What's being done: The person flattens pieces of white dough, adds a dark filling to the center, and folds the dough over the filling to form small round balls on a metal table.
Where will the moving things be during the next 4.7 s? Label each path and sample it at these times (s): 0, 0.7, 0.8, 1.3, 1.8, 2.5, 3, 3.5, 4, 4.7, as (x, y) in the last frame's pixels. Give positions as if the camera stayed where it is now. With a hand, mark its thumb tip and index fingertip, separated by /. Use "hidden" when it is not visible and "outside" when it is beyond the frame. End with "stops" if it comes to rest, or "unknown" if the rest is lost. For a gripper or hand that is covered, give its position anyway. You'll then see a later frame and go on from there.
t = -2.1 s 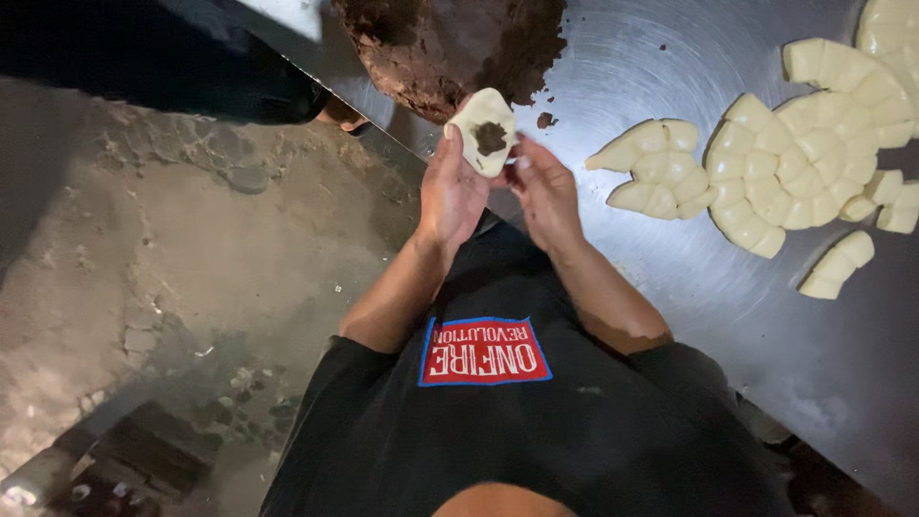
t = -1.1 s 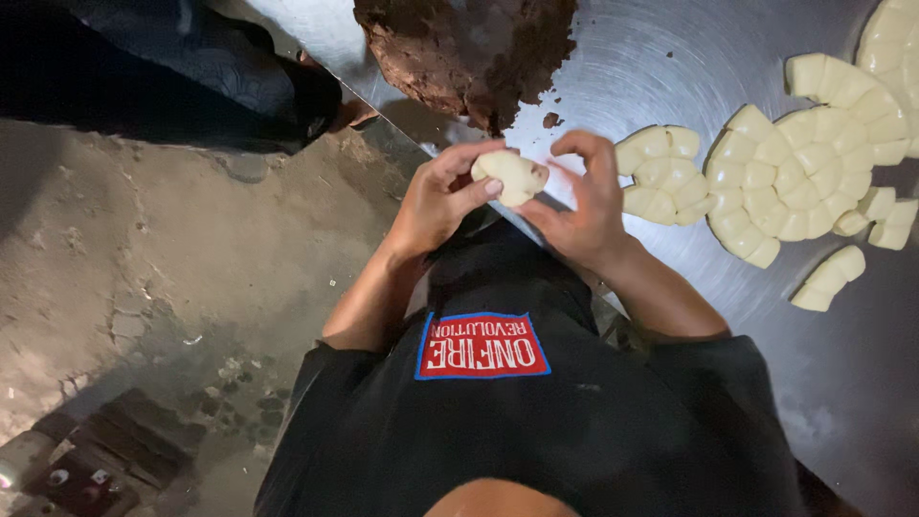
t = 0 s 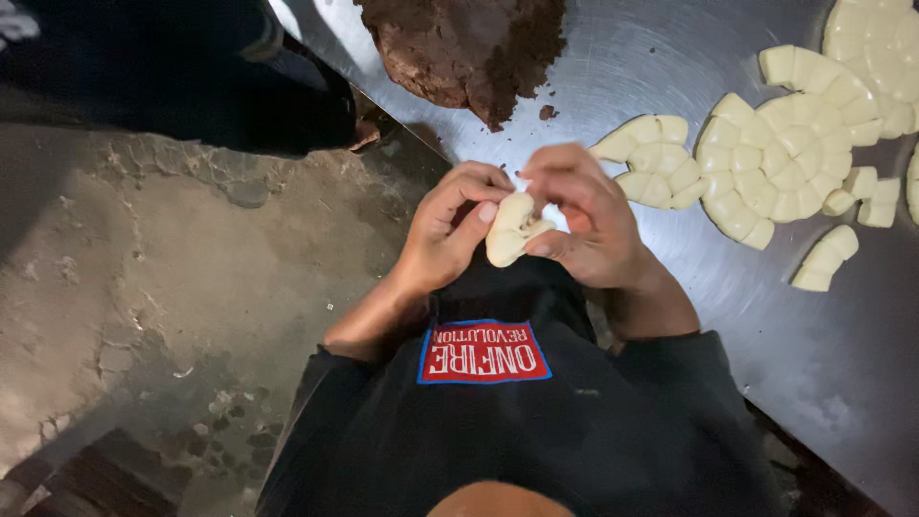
white dough piece: (513, 230) (515, 203) (516, 188) (555, 191) (552, 199) (562, 192) hidden hidden hidden hidden
white dough piece: (630, 185) (630, 185) (630, 185) (630, 185) (630, 185) (630, 185) (630, 185) (623, 183) (480, 184) (493, 89)
left hand: (489, 202)/(495, 195) (501, 138)/(540, 170) (516, 135)/(551, 165) (485, 187)/(489, 190) (456, 204)/(458, 190) (485, 149)/(484, 133) (529, 160)/(532, 156) (509, 186)/(514, 177) (455, 150)/(479, 172) (477, 96)/(487, 105)
right hand: (532, 238)/(530, 212) (519, 215)/(530, 192) (518, 202)/(525, 184) (556, 182)/(554, 182) (522, 141)/(553, 102) (557, 182)/(544, 164) (551, 130)/(551, 113) (613, 188)/(617, 175) (481, 183)/(490, 180) (514, 151)/(500, 120)

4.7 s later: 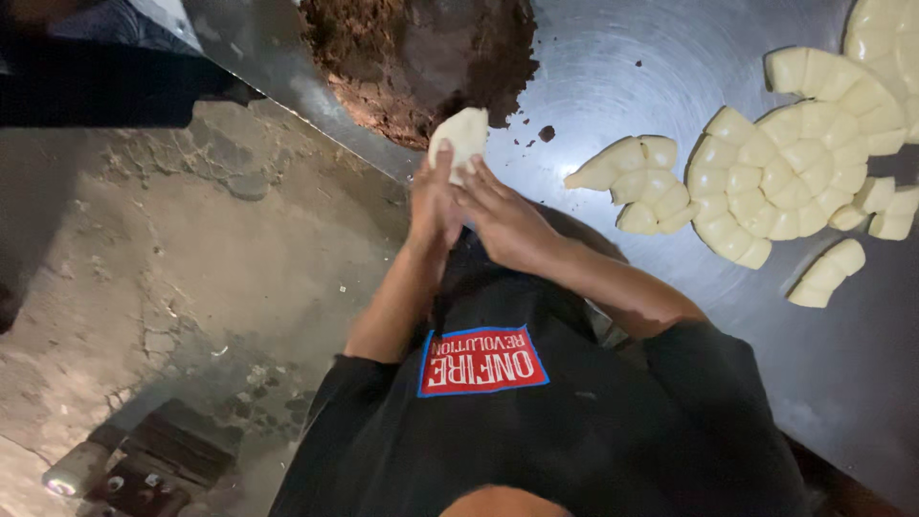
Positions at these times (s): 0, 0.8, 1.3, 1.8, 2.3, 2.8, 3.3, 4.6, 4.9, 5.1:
white dough piece: (458, 141) (403, 209) (452, 177) (444, 169) (455, 239) (464, 206) (459, 299) (527, 226) stops
dark brown filling portion: hidden (488, 152) (455, 190) hidden hidden hidden hidden hidden hidden hidden
left hand: (442, 148)/(458, 145) (384, 213)/(403, 193) (438, 176)/(460, 166) (411, 166)/(462, 155) (439, 247)/(440, 208) (441, 248)/(430, 202) (428, 274)/(440, 267) (464, 231)/(467, 228) (458, 249)/(459, 236) (456, 264)/(454, 244)
right hand: (483, 207)/(466, 176) (504, 137)/(496, 142) (469, 200)/(466, 191) (454, 194)/(456, 177) (452, 263)/(471, 234) (475, 224)/(471, 206) (458, 318)/(466, 290) (528, 201)/(530, 189) (485, 189)/(494, 150) (492, 173)/(512, 134)

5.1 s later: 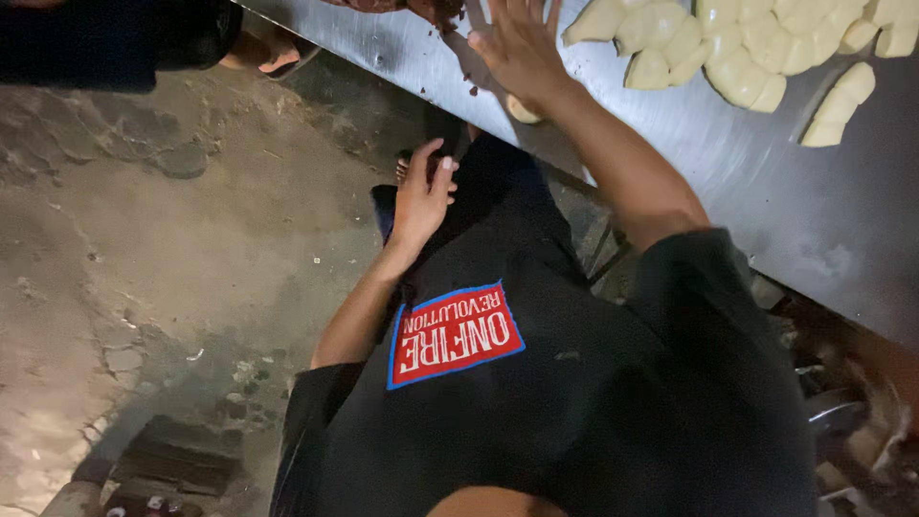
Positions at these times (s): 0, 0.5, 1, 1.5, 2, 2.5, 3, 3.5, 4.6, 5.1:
pointed white dough piece: (592, 22) (592, 22) (592, 22) (571, 20) (500, 70) (629, 23) (553, 38) (492, 120) (385, 40) (361, 61)
white dough piece: outside outside outside outside (531, 49) (672, 0) outside (547, 46) stops
left hand: (447, 160)/(439, 140) (417, 123)/(412, 102) (440, 80)/(432, 63) (434, 106)/(425, 86) (493, 90)/(480, 47) (598, 44)/(594, 27) (554, 55)/(554, 26) (455, 72)/(493, 88) (351, 54)/(372, 38) (318, 71)/(352, 43)
right hand: (471, 37)/outside (520, 95)/(505, 73) outside (585, 25)/outside (530, 63)/(536, 36) outside outside (491, 129)/(508, 101) outside (469, 1)/outside

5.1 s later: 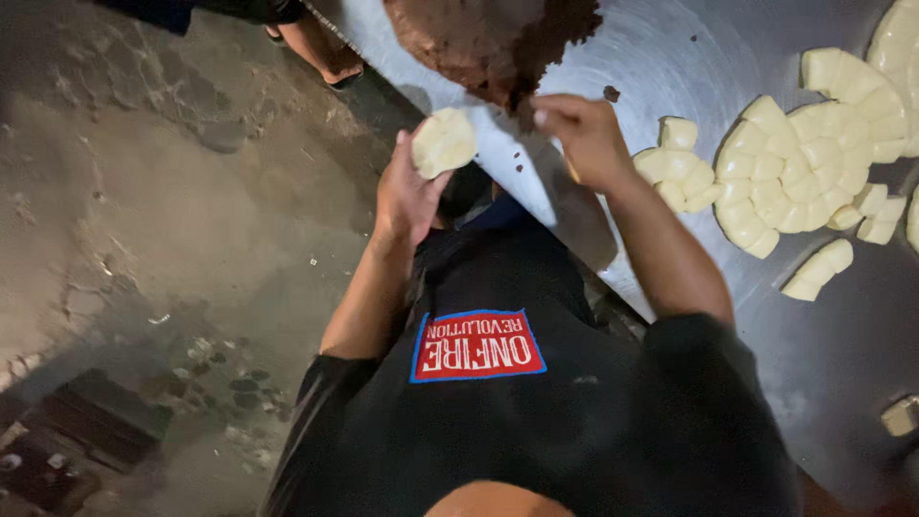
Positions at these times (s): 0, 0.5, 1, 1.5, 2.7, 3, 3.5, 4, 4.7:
pointed white dough piece: (442, 142) (471, 145) (482, 118) (478, 135) (520, 130) (488, 212) (507, 233) (539, 213) (602, 220)
dark brown filling portion: (526, 113) (473, 149) (484, 116) (479, 133) hidden hidden hidden hidden hidden
left hand: (402, 138)/(435, 122) (449, 149)/(462, 124) (463, 119)/(468, 97) (454, 141)/(463, 114) (478, 215)/(485, 148) (461, 196)/(466, 182) (467, 166)/(506, 177) (541, 147)/(571, 180) (495, 192)/(492, 181)
right hand: (539, 120)/(534, 105) (529, 149)/(526, 137) (528, 89)/(518, 89) (512, 110)/(503, 108) (511, 163)/(529, 155) (498, 262)/(509, 221) (512, 246)/(533, 232) (552, 235)/(562, 219) (621, 180)/(640, 162)

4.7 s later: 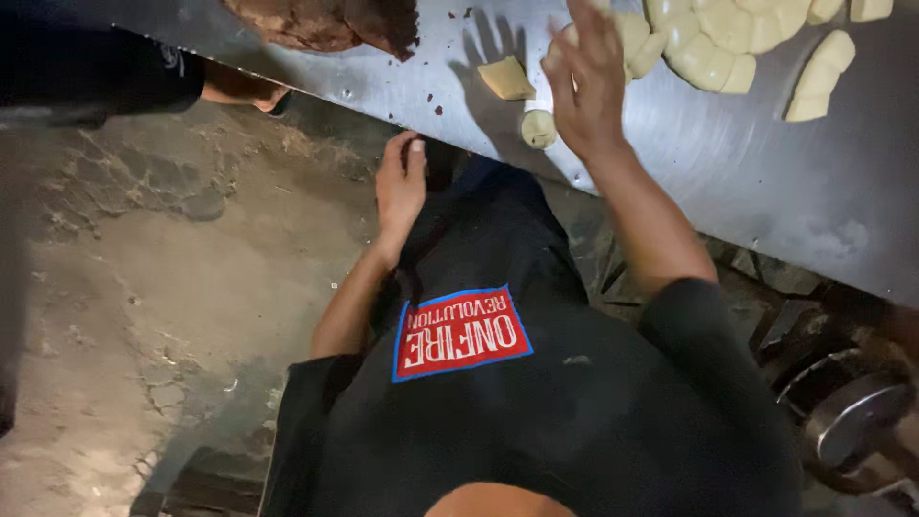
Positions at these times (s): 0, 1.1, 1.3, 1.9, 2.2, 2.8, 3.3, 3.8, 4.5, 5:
pointed white dough piece: (538, 128) (540, 130) outside hidden hidden hidden hidden hidden hidden hidden
white dough piece: (505, 78) (489, 130) (442, 135) (263, 214) (305, 213) (337, 118) (320, 123) (329, 122) (311, 58) (298, 78)
dark brown filling portion: hidden hidden hidden hidden hidden hidden outside (353, 114) (329, 72) hidden
left hand: (418, 144)/(414, 135) (491, 142)/(487, 130) (444, 153)/(439, 129) (232, 211)/(273, 168) (271, 178)/(320, 176) (323, 113)/(341, 96) (301, 128)/(327, 109) (319, 114)/(351, 83) (277, 69)/(336, 27) (328, 113)/(287, 48)
right hand: (540, 75)/(553, 47) (546, 135)/(539, 121) (460, 11)/outside (316, 220)/(301, 174) (308, 200)/(322, 191) (420, 64)/(396, 37) outside (363, 130)/(362, 121) (364, 117)/(339, 86) (360, 107)/(373, 75)

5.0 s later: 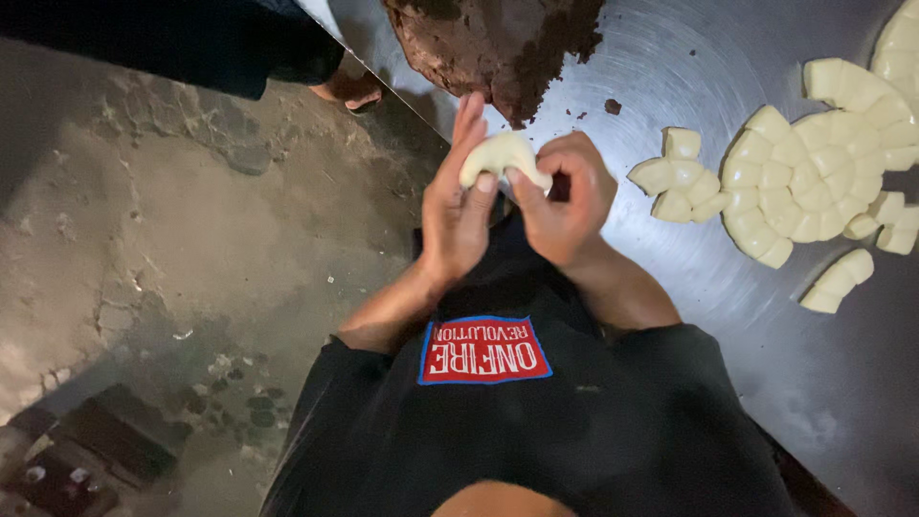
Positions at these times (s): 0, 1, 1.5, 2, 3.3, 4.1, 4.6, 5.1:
white dough piece: (504, 158) (521, 194) (508, 218) (568, 203) (569, 212) hidden hidden hidden
white dough piece: (682, 144) (682, 144) (682, 144) (682, 144) (682, 144) (673, 140) (510, 203) (563, 170)
left hand: (498, 183)/(484, 123) (481, 145)/(507, 165) (486, 145)/(521, 190) (514, 189)/(519, 199) (455, 187)/(468, 179) (459, 168)/(471, 160) (484, 163)/(499, 171) (538, 133)/(540, 151)
right hand: (507, 180)/(532, 165) (526, 197)/(552, 182) (512, 233)/(519, 209) (570, 207)/(568, 202) (575, 210)/(559, 197) (661, 152)/(669, 125) (524, 199)/(539, 180) (557, 155)/(563, 163)

